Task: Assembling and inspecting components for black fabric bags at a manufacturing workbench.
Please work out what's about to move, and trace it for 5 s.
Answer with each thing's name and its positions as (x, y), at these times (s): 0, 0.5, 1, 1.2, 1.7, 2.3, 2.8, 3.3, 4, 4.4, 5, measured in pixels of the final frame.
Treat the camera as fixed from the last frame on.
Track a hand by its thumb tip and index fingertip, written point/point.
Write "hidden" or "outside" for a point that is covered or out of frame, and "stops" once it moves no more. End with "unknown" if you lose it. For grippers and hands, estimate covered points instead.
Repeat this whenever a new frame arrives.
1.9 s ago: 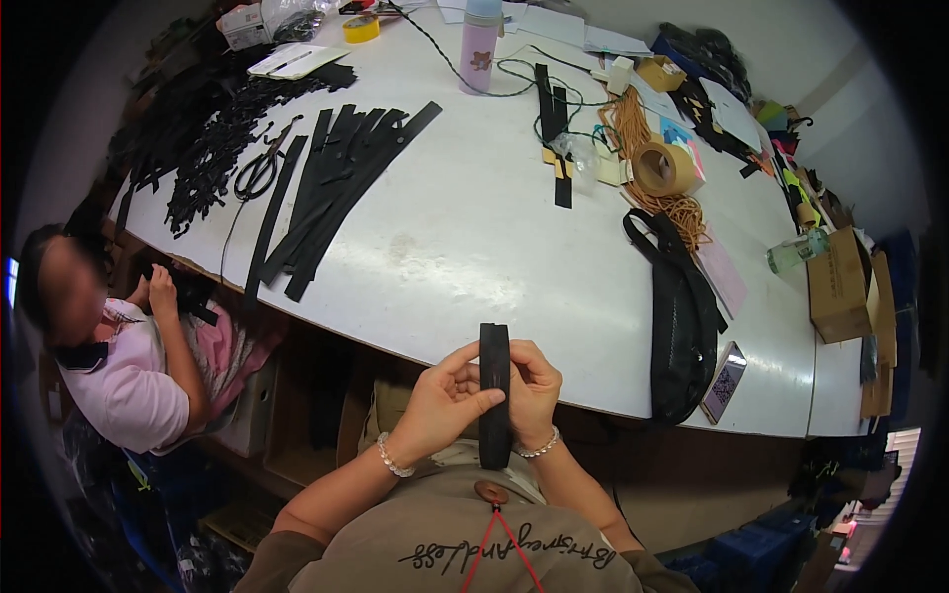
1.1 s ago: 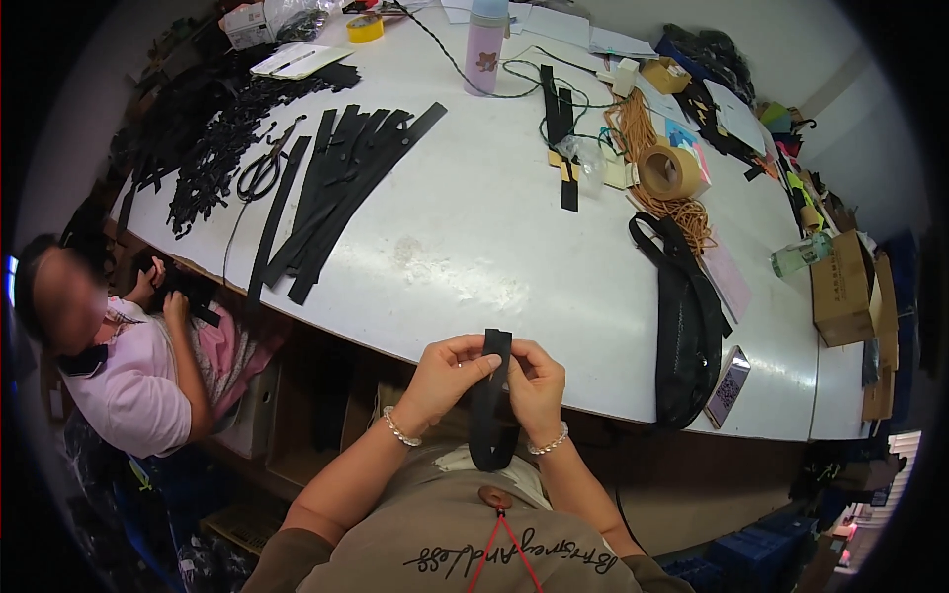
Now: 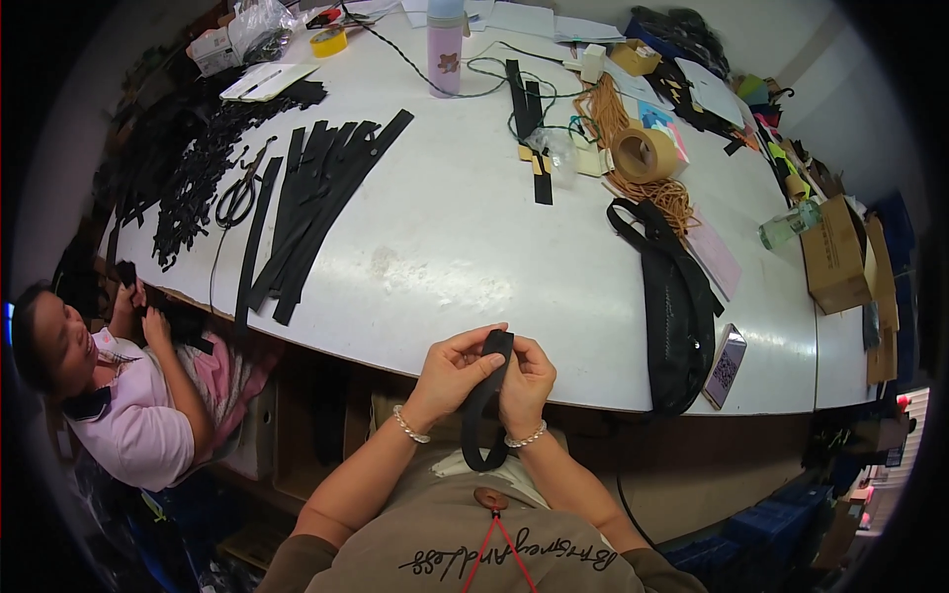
black zipper tape: (482, 400) (476, 399) (479, 396) (483, 399) (491, 419) (494, 439) (490, 441) stops
black zipper slider with pull tab: hidden hidden hidden hidden (496, 346) (515, 358) (505, 365) (495, 372) stops
left hand: (502, 359)/(506, 329) (494, 348)/(498, 325) (492, 344)/(490, 320) (495, 345)/(494, 324) (490, 370)/(490, 352) (491, 397)/(497, 380) (490, 405)/(492, 388) (488, 408)/(483, 389) (486, 406)/(488, 391) stops
right hand: (506, 346)/(501, 341) (503, 346)/(504, 336) (498, 340)/(496, 334) (500, 342)/(499, 335) (517, 367)/(522, 351) (511, 395)/(510, 391) (508, 401)/(508, 399) stops

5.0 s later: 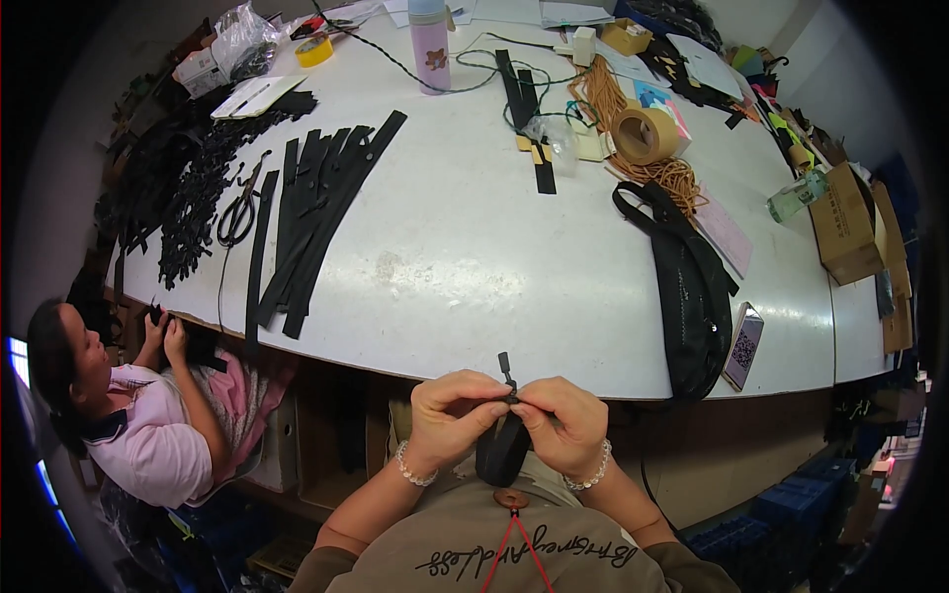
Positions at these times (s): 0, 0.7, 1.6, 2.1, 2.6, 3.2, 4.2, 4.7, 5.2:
black zipper tape: (503, 445) (499, 460) (485, 434) (489, 441) (493, 447) (492, 449) (494, 451) (486, 450) (486, 456)
black zipper slider with pull tab: (507, 372) (515, 393) (504, 380) (498, 373) (504, 387) (503, 393) hidden hidden hidden
left hand: (504, 407)/(505, 394) (508, 431)/(511, 414) (487, 383)/(496, 374) (481, 375)/(497, 367) (490, 387)/(503, 381) (491, 395)/(500, 386) (494, 406)/(501, 399) (482, 405)/(486, 394) (484, 420)/(484, 406)
right hand: (519, 406)/(523, 399) (520, 429)/(522, 426) (503, 395)/(508, 399) (515, 391)/(515, 406) (512, 401)/(517, 415) (508, 402)/(519, 419) (511, 405)/(521, 418) (494, 425)/(497, 422) (504, 428)/(507, 423)

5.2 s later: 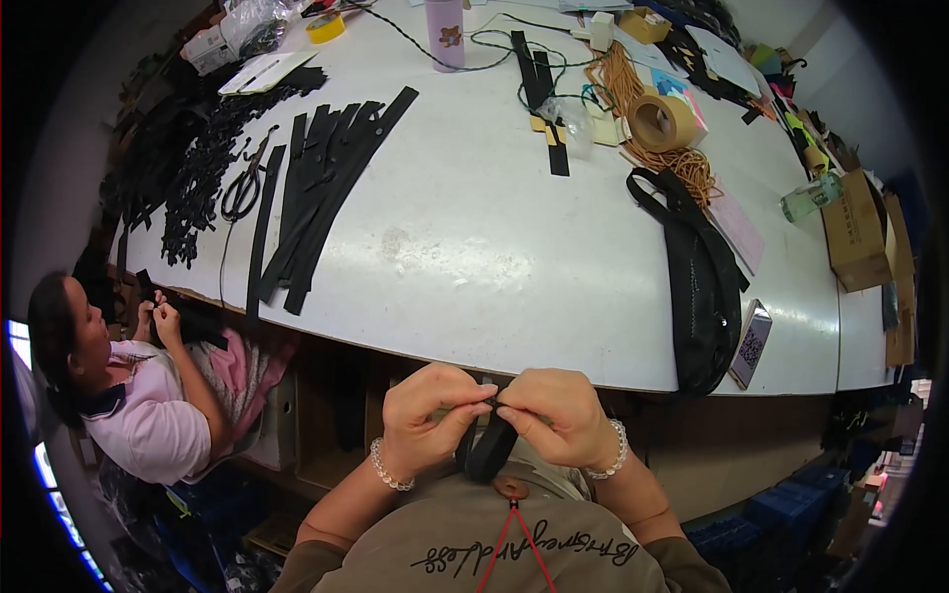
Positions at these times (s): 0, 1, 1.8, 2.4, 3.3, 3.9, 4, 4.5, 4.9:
black zipper tape: (486, 442) (487, 437) (485, 447) (477, 454) (476, 447) (486, 445) (490, 430) (505, 366) (502, 337)
black zipper slider with pull tab: hidden hidden (474, 376) (497, 383) (479, 377) (498, 390) (505, 371) (512, 330) (533, 267)
left hand: (487, 404)/(487, 390) (478, 392)/(486, 378) (486, 411)/(488, 397) (492, 437)/(491, 410) (497, 423)/(484, 408) (502, 425)/(497, 409) (499, 399)/(501, 382) (502, 355)/(508, 336) (521, 285)/(524, 268)
right hand: (507, 414)/(510, 408) (493, 422)/(491, 409) (510, 417)/(507, 407) (510, 426)/(506, 420) (503, 408)/(502, 406) (509, 418)/(509, 413) (515, 393)/(513, 390) (527, 351)/(529, 343) (538, 284)/(536, 279)

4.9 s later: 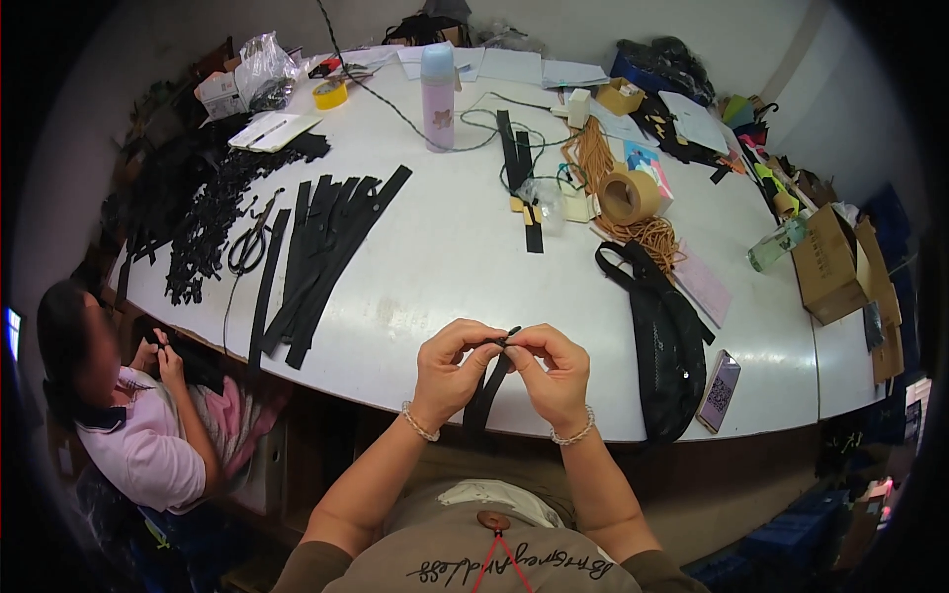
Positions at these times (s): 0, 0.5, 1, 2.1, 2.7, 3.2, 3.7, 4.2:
black zipper tape: (483, 394) (494, 382) (504, 375) (490, 387) (492, 404) (498, 406) (504, 415) (506, 417)
black zipper slider with pull tab: (510, 335) (514, 309) (532, 290) (519, 302) (513, 328) (517, 348) (520, 367) (519, 371)
left hand: (499, 350)/(502, 336) (509, 322)/(510, 313) (527, 301)/(529, 288) (516, 325)/(513, 315) (506, 348)/(513, 331) (494, 352)/(510, 350) (509, 362)/(519, 366) (509, 365)/(516, 372)
right hand: (514, 349)/(512, 345) (521, 319)/(523, 316) (543, 298)/(546, 293) (532, 321)/(531, 310) (518, 379)/(521, 363) (523, 376)/(518, 383) (526, 384)/(531, 401) (525, 384)/(534, 402)

